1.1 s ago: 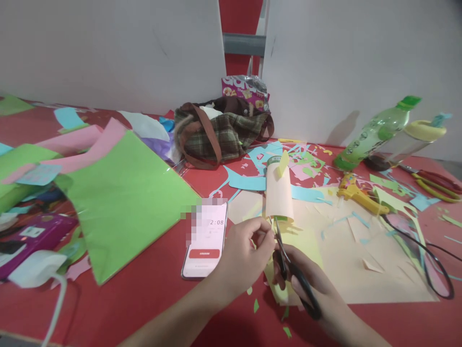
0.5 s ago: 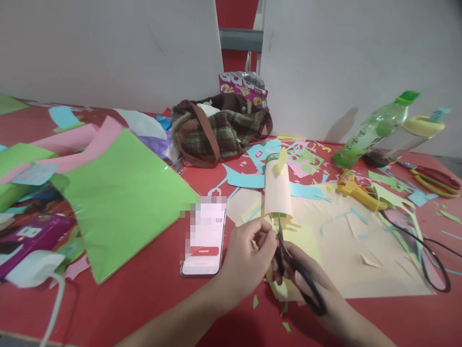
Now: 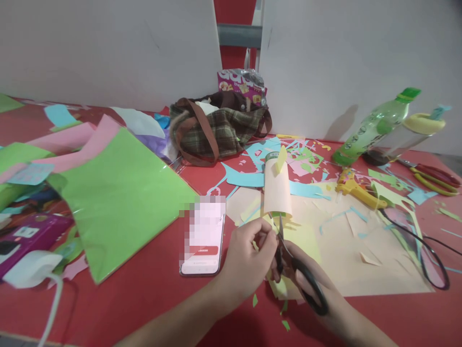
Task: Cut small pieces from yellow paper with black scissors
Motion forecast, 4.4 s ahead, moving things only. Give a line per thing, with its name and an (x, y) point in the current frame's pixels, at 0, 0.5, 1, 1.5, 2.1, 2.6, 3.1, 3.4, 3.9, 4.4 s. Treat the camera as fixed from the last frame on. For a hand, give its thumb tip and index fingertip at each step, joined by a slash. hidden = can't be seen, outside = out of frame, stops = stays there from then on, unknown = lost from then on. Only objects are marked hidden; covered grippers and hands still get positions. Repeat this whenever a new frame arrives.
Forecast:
black-handled scissors: (288, 259) (287, 259) (287, 259) (286, 258) (286, 258) (283, 261) (284, 256) (299, 255) (302, 254) (307, 252)
small yellow paper piece: (276, 228) (276, 230) (275, 230) (274, 227) (271, 224) (267, 222) (266, 226) (275, 243) (284, 261) (286, 258)
left hand: (275, 233)/(276, 249) (274, 232)/(272, 250) (274, 232)/(274, 248) (272, 233)/(273, 249) (270, 232)/(268, 245) (264, 232)/(261, 241) (266, 233)/(262, 242) (269, 250)/(267, 258) (273, 269)/(274, 281) (273, 254)/(280, 268)
right hand: (299, 273)/(274, 249) (297, 272)/(271, 253) (294, 272)/(270, 255) (294, 271)/(271, 254) (293, 271)/(271, 253) (283, 271)/(268, 253) (279, 264)/(272, 250) (293, 265)/(286, 237) (283, 263)/(289, 239) (287, 255)/(294, 234)

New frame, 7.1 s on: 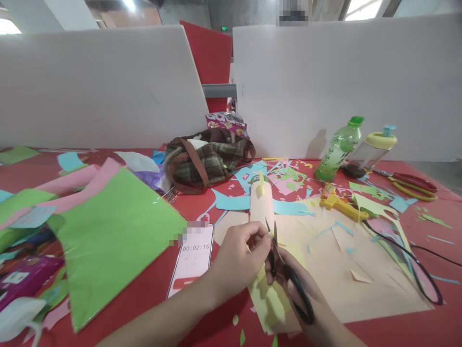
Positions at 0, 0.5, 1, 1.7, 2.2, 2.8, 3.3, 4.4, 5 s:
black-handled scissors: (281, 264) (283, 266) (283, 265) (282, 264) (281, 263) (277, 269) (274, 271) (299, 260) (287, 264)
small yellow paper piece: (271, 235) (273, 237) (273, 237) (272, 235) (271, 234) (265, 236) (258, 234) (277, 267) (277, 241)
left hand: (271, 237)/(271, 255) (273, 239)/(273, 258) (271, 240)/(270, 258) (274, 240)/(271, 259) (272, 236)/(272, 254) (261, 242)/(260, 258) (255, 240)/(247, 256) (267, 272)/(268, 283) (272, 244)/(271, 260)
right hand: (291, 279)/(268, 254) (293, 281)/(270, 248) (295, 280)/(272, 250) (288, 275)/(267, 256) (289, 277)/(265, 257) (285, 286)/(264, 257) (275, 282)/(261, 259) (280, 263)/(286, 242) (282, 272)/(278, 244)

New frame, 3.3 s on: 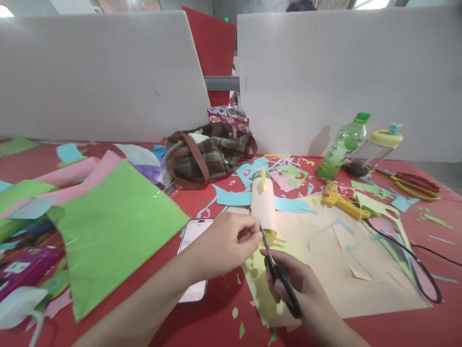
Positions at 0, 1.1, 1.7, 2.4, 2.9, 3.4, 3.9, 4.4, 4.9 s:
black-handled scissors: (275, 267) (301, 256) (288, 260) (284, 264) (283, 264) (280, 265) (283, 259) (292, 262) (291, 263)
small yellow paper piece: (260, 229) (278, 263) (279, 237) (274, 236) (274, 237) (270, 236) (267, 242) (275, 274) (274, 274)
left hand: (256, 236)/(248, 251) (268, 268)/(269, 278) (273, 239)/(272, 255) (270, 240)/(271, 255) (271, 241)/(269, 258) (267, 241)/(268, 258) (262, 246)/(252, 261) (262, 275)/(254, 284) (262, 273)/(255, 283)
right hand: (276, 278)/(262, 255) (281, 259)/(287, 238) (283, 267)/(279, 240) (286, 281)/(269, 252) (284, 279)/(270, 256) (280, 281)/(268, 254) (280, 272)/(274, 248) (273, 270)/(279, 244) (272, 270)/(278, 244)

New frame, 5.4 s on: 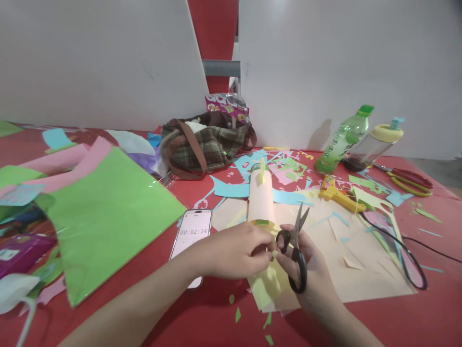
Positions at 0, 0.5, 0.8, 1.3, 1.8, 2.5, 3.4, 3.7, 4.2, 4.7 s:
black-handled scissors: (295, 249) (293, 247) (281, 252) (279, 255) (279, 253) (278, 254) (275, 260) (283, 254) (288, 253) (293, 251)
small yellow paper piece: (274, 254) (277, 246) (268, 223) (269, 227) (271, 226) (269, 227) (261, 228) (263, 235) (270, 266) (273, 258)
left hand: (266, 253)/(267, 267) (272, 247)/(266, 261) (265, 224)/(265, 239) (263, 230)/(266, 242) (267, 228)/(270, 241) (264, 228)/(266, 242) (256, 231)/(249, 245) (257, 238)/(250, 253) (255, 268)/(257, 282) (263, 260)/(261, 272)
right hand: (277, 252)/(283, 232) (277, 251)/(280, 230) (279, 264)/(268, 237) (277, 269)/(266, 244) (278, 266)/(265, 240) (276, 267)/(266, 243) (268, 274)/(264, 248) (277, 268)/(272, 239) (268, 261)/(274, 237) (274, 256)/(280, 235)

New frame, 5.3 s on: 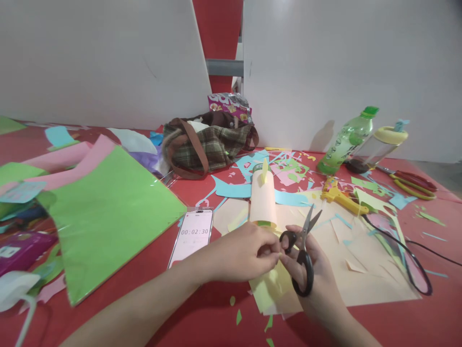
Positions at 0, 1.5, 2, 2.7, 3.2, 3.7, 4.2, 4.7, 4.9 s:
black-handled scissors: (301, 251) (284, 257) (283, 257) (295, 254) (295, 253) (302, 248) (285, 255) (282, 258) (283, 258)
small yellow paper piece: (282, 253) (277, 227) (275, 227) (276, 262) (275, 259) (281, 250) (272, 225) (273, 229) (274, 229)
left hand: (276, 256)/(272, 268) (273, 231)/(277, 242) (272, 230)/(274, 242) (261, 266)/(264, 278) (264, 259)/(266, 270) (277, 253)/(274, 267) (269, 226)/(271, 240) (267, 232)/(271, 243) (267, 231)/(272, 243)
right hand: (281, 253)/(289, 232) (274, 265)/(272, 243) (272, 264)/(272, 245) (275, 260)/(282, 235) (276, 258)/(281, 236) (282, 251)/(290, 231) (278, 264)/(272, 238) (275, 269)/(268, 245) (276, 270)/(269, 245)

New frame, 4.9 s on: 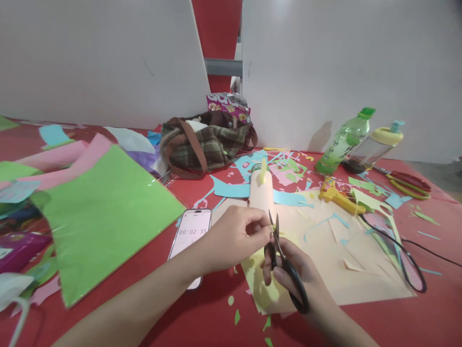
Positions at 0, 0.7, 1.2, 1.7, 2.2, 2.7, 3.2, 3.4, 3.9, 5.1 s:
black-handled scissors: (281, 257) (280, 257) (293, 249) (293, 252) (302, 245) (283, 257) (280, 259) stops
small yellow paper piece: (272, 228) (271, 230) (272, 253) (273, 258) (283, 248) (270, 227) (271, 230) (271, 229) (270, 230) (265, 236)
left hand: (266, 231)/(270, 242) (266, 232)/(266, 243) (261, 257)/(256, 269) (264, 261)/(264, 274) (278, 251)/(271, 267) (266, 230)/(263, 244) (268, 233)/(265, 247) (267, 234)/(266, 247) (270, 236)/(267, 248) (264, 236)/(258, 251)
right hand: (274, 269)/(267, 245) (269, 269)/(266, 248) (275, 255)/(281, 234) (275, 257)/(282, 235) (283, 248)/(291, 230) (278, 269)/(270, 242) (277, 273)/(268, 248) (278, 275)/(268, 248) (279, 275)/(266, 247) (270, 276)/(265, 250)

